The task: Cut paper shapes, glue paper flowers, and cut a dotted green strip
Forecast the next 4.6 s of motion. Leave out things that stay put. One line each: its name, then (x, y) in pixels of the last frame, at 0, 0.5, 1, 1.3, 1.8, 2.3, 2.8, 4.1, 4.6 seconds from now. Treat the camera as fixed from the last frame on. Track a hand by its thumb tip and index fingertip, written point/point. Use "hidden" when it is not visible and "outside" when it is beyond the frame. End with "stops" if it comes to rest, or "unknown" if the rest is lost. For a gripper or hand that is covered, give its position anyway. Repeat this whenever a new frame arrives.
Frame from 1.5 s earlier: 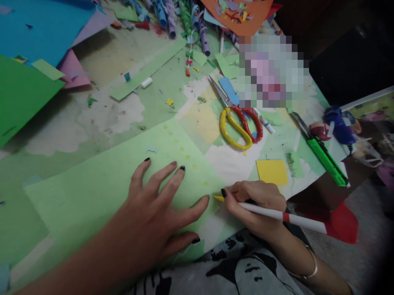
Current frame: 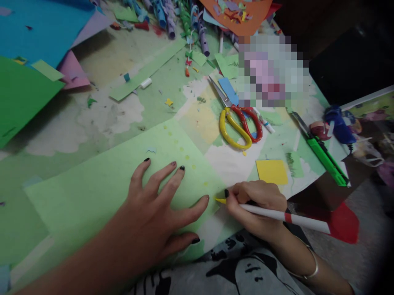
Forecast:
white marker with yellow tip: (273, 215) (274, 214) (279, 206) (292, 186) (291, 187) (291, 194) (277, 178) (217, 91) (207, 90)
large light green paper sheet: (106, 201) (106, 201) (106, 201) (115, 207) (100, 225) (82, 226) (87, 231) (95, 197) (95, 197)
small white marker cap: (146, 83) (146, 83) (146, 83) (146, 83) (146, 83) (146, 83) (146, 83) (159, 83) (162, 89)
left hand: (199, 232)/(208, 202) (199, 233)/(209, 201) (195, 230)/(208, 201) (196, 236)/(204, 197) (168, 262)/(178, 205) (144, 250)/(161, 199) (191, 244)/(189, 212) (155, 80)/(167, 84) (165, 87)/(166, 89)
right hand: (229, 191)/(250, 215) (231, 190)/(252, 215) (233, 186)/(253, 206) (270, 165)/(265, 179) (279, 171)/(267, 169) (289, 187)/(286, 174) (279, 191)/(275, 181) (213, 76)/(212, 76) (219, 77)/(211, 76)

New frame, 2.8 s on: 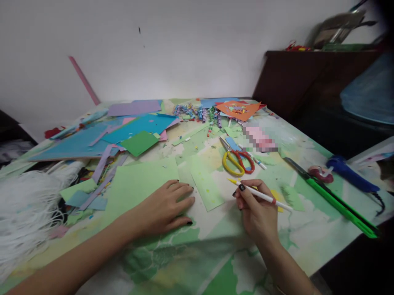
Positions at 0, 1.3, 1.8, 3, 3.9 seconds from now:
white marker with yellow tip: (260, 195) (221, 143) (217, 143) (212, 140) (195, 123)
large light green paper sheet: (143, 199) (148, 191) stops
small white marker cap: (187, 138) (193, 139) (193, 140) (195, 136) hidden
left hand: (190, 218)/(194, 202) (191, 138)/(196, 139) (195, 140)/(195, 141) (193, 136)/(196, 135) (201, 190)/(208, 190)
right hand: (241, 185)/(244, 184) (212, 135)/(213, 136) (215, 136)/(213, 136) (213, 128)/(213, 131) (255, 132)/(255, 133)

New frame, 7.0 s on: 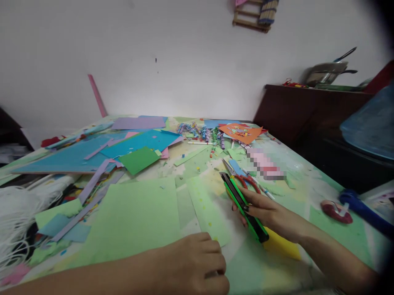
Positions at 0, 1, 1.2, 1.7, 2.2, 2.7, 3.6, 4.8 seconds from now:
light green strip with yellow dots: (207, 210) (214, 224) (219, 237) (221, 238) (221, 240) (217, 229) (220, 231) (220, 231)
green and black utility knife: (244, 206) (244, 161) (245, 154) (237, 170) (233, 168) (246, 171) (247, 175) (250, 178)
left hand: (228, 294)/(216, 289) (199, 210)/(196, 186) (202, 215)/(199, 194) (202, 217)/(203, 200) (206, 225)/(199, 202) (206, 225)/(198, 202) (207, 227)/(202, 200) (207, 226)/(203, 199)
right hand: (245, 210)/(232, 186) (239, 153)/(224, 155) (237, 147)/(228, 155) (225, 166)/(217, 166) (208, 176)/(209, 169) (215, 182)/(212, 178) (204, 189)/(202, 189) (204, 189)/(201, 191)

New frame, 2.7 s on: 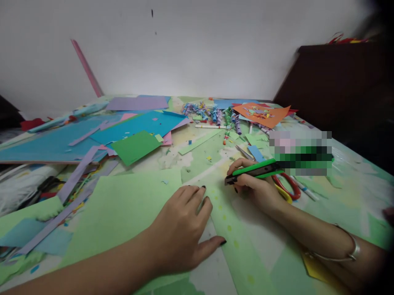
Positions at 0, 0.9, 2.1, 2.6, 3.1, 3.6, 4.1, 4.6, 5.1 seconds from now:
light green strip with yellow dots: (237, 242) (239, 242) (240, 243) (241, 243) (241, 240) (245, 240) (252, 239) stops
green and black utility knife: (277, 165) (269, 170) (273, 173) (274, 173) (268, 170) (266, 168) (269, 172) (272, 173) (273, 175)
left hand: (224, 240)/(211, 205) (225, 242)/(217, 202) (225, 241)/(217, 200) (225, 240)/(217, 202) (216, 220)/(211, 194) (219, 217)/(207, 196) (218, 214)/(211, 198) stops
right hand: (235, 180)/(231, 174) (219, 188)/(216, 188) (219, 188)/(215, 189) (218, 189)/(215, 189) (220, 189)/(214, 188) (220, 190)/(214, 190) (217, 191)/(215, 190) stops

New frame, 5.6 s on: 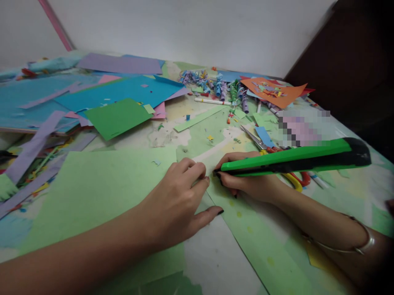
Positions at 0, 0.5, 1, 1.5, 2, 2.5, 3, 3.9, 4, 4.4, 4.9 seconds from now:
light green strip with yellow dots: (257, 229) (258, 228) (265, 230) (264, 227) (260, 225) (259, 224) (263, 223) (226, 195) (222, 201) (213, 204) (205, 206)
green and black utility knife: (294, 160) (294, 159) (289, 159) (287, 160) (296, 175) (298, 175) (307, 150) (343, 162) (324, 170) (278, 170) (280, 171)
left hand: (221, 206)/(211, 188) (219, 206)/(211, 187) (235, 238)/(218, 204) (233, 263)/(223, 205) (235, 271)/(221, 204) (236, 270)/(222, 204) (215, 197)/(222, 175) (215, 191)/(212, 187) (211, 192)/(212, 185) (204, 193)/(205, 186) (203, 193)/(206, 187)
right hand: (220, 178)/(217, 176) (220, 177)/(217, 176) (220, 179)/(214, 179) (219, 173)/(234, 183) (218, 175)/(235, 186) (219, 175)/(234, 186) (237, 157)/(247, 170) (240, 176)/(237, 171) (228, 191)/(225, 186) (212, 198)/(215, 202) (211, 199)/(211, 199)

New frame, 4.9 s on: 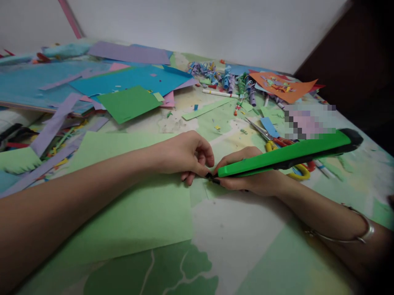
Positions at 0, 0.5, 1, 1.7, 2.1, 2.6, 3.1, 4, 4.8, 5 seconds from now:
light green strip with yellow dots: (212, 188) (213, 188) (213, 189) (213, 188) (213, 190) (213, 189) (213, 147) stops
green and black utility knife: (288, 156) (291, 156) (296, 156) (292, 160) (295, 160) (296, 160) (295, 157) (295, 150) stops
left hand: (211, 176)/(213, 171) (210, 176)/(213, 170) (209, 175)/(212, 171) (202, 177)/(199, 178) (202, 177)/(199, 177) (201, 176)/(200, 177) (206, 179)/(196, 184) (212, 183)/(197, 175) stops
right hand: (218, 181)/(218, 182) (219, 181)/(217, 182) (219, 180)/(218, 183) (216, 184)/(216, 187) (217, 182)/(218, 187) (217, 182)/(219, 187) (224, 175)/(223, 178) stops

